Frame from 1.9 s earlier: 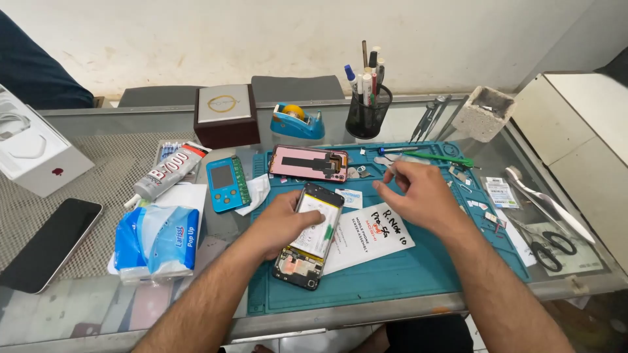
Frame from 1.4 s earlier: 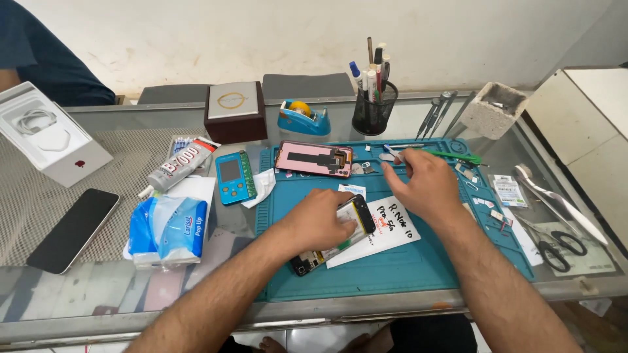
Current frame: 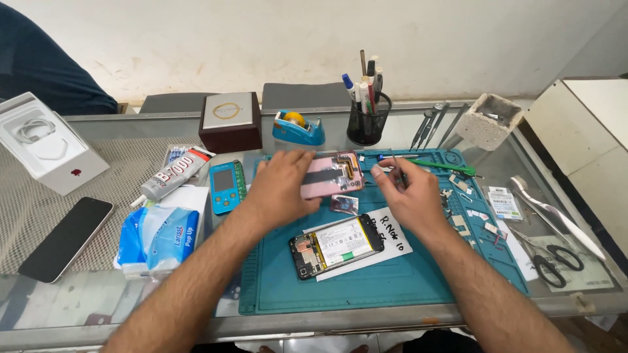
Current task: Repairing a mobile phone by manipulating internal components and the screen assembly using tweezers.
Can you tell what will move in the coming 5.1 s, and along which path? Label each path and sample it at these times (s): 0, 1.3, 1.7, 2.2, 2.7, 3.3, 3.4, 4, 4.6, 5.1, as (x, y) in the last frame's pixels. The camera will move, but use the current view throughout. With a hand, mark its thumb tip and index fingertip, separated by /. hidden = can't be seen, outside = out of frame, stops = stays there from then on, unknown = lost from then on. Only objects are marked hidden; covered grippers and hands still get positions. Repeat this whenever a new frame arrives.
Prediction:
pink-backed phone screen assembly: (322, 176) (333, 186) (337, 189) (320, 183) (310, 194) (311, 195) (310, 195) (309, 196) (307, 191) (303, 190)
metal tweezers: (399, 174) (399, 172) hidden hidden hidden hidden (536, 246) (434, 261) (417, 256) (390, 235)
left hand: (320, 203)/(312, 156) (331, 218)/(325, 171) (332, 206)/(326, 167) (311, 193)/(311, 171) (302, 188)/(299, 175) (299, 189)/(295, 178) (299, 189)/(294, 179) (302, 190)/(295, 175) (323, 199)/(316, 188) (349, 250)/(352, 244)
right hand: (375, 171)/(381, 168) (377, 179)/(369, 173) (374, 174)/(370, 169) (425, 162)/(423, 156) (508, 248)/(502, 238) (505, 245)/(497, 236) (510, 242)/(501, 239) (427, 280)/(420, 280) (395, 273)/(390, 268) (362, 249)/(370, 245)

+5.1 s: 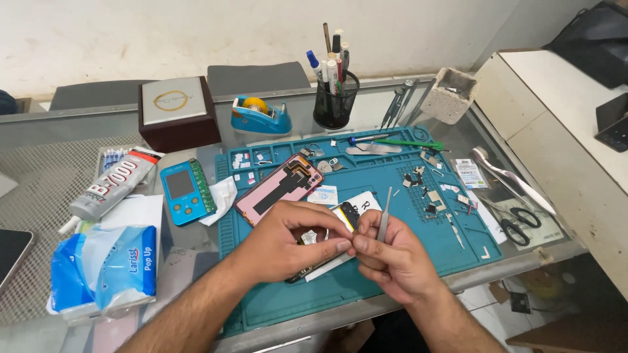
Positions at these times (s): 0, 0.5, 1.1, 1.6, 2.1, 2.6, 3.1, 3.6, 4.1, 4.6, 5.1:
metal tweezers: (384, 222) (414, 242) (408, 252) (396, 247) (390, 245) (434, 230) (467, 219) (494, 210) (434, 192) (363, 170) (365, 174)
left hand: (351, 247)/(354, 240) (354, 236)/(356, 232) (355, 239)/(352, 232) (340, 228)/(350, 226) (337, 228)/(346, 225) (338, 228)/(342, 225) (312, 201)/(315, 195) (302, 190)/(307, 188) (299, 179)/(304, 178) (309, 189)/(309, 177) (299, 188)/(302, 179)
right hand: (356, 240)/(364, 235) (362, 240)/(374, 232) (360, 241)/(382, 247) (352, 237)/(382, 247) (349, 235)/(375, 248) (348, 232)/(370, 245) (474, 214)/(478, 205) (475, 217)/(476, 208) (391, 184)/(381, 181) (333, 179)/(329, 170) (334, 175)/(330, 168)

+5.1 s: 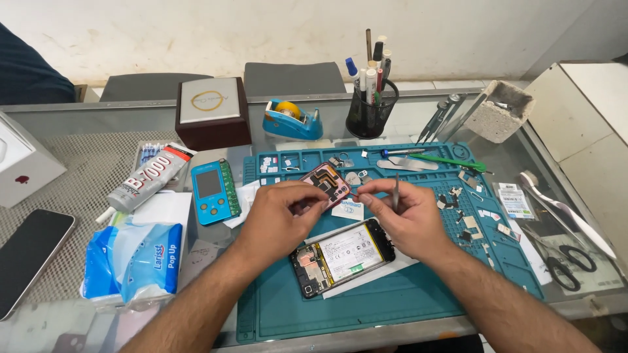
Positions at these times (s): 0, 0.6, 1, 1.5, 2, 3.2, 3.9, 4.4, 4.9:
pink-backed phone screen assembly: (314, 190) (305, 203) (317, 193) stops
metal tweezers: (395, 196) (388, 200) (392, 210) (391, 211) hidden hidden hidden hidden hidden
tiny red-backed adhesive strip: (354, 198) (348, 203) (346, 211) (346, 211) (346, 213) hidden hidden hidden (349, 214)
left hand: (324, 204)/(328, 195) (279, 239)/(280, 250) (337, 218)/(348, 199) (337, 209)/(344, 201) (342, 218)/(344, 209) (345, 220)/(355, 214) (338, 219)/(352, 215) (344, 219)/(352, 215) (331, 215)/(348, 211)
right hand: (361, 194)/(358, 186) (355, 204)/(350, 197) (353, 210)/(351, 203) (353, 216)/(353, 206) (354, 215)/(351, 210) (356, 216)/(356, 213) (355, 215)/(353, 215) stops

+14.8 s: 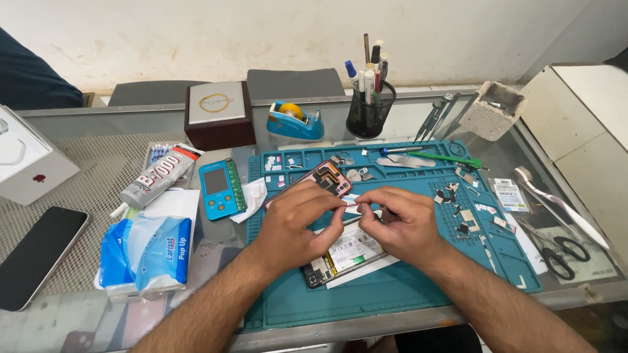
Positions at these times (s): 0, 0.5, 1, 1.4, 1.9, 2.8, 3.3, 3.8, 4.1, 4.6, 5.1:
right hand: (364, 199)/(358, 201) (362, 199)/(357, 202) (361, 198)/(355, 198) (359, 200)/(354, 202) (360, 200)/(354, 200) (357, 200)/(353, 198) (355, 200)/(350, 199) (352, 202)/(349, 200) (358, 203)/(353, 200) (365, 207)/(362, 207) (390, 198)/(402, 160)

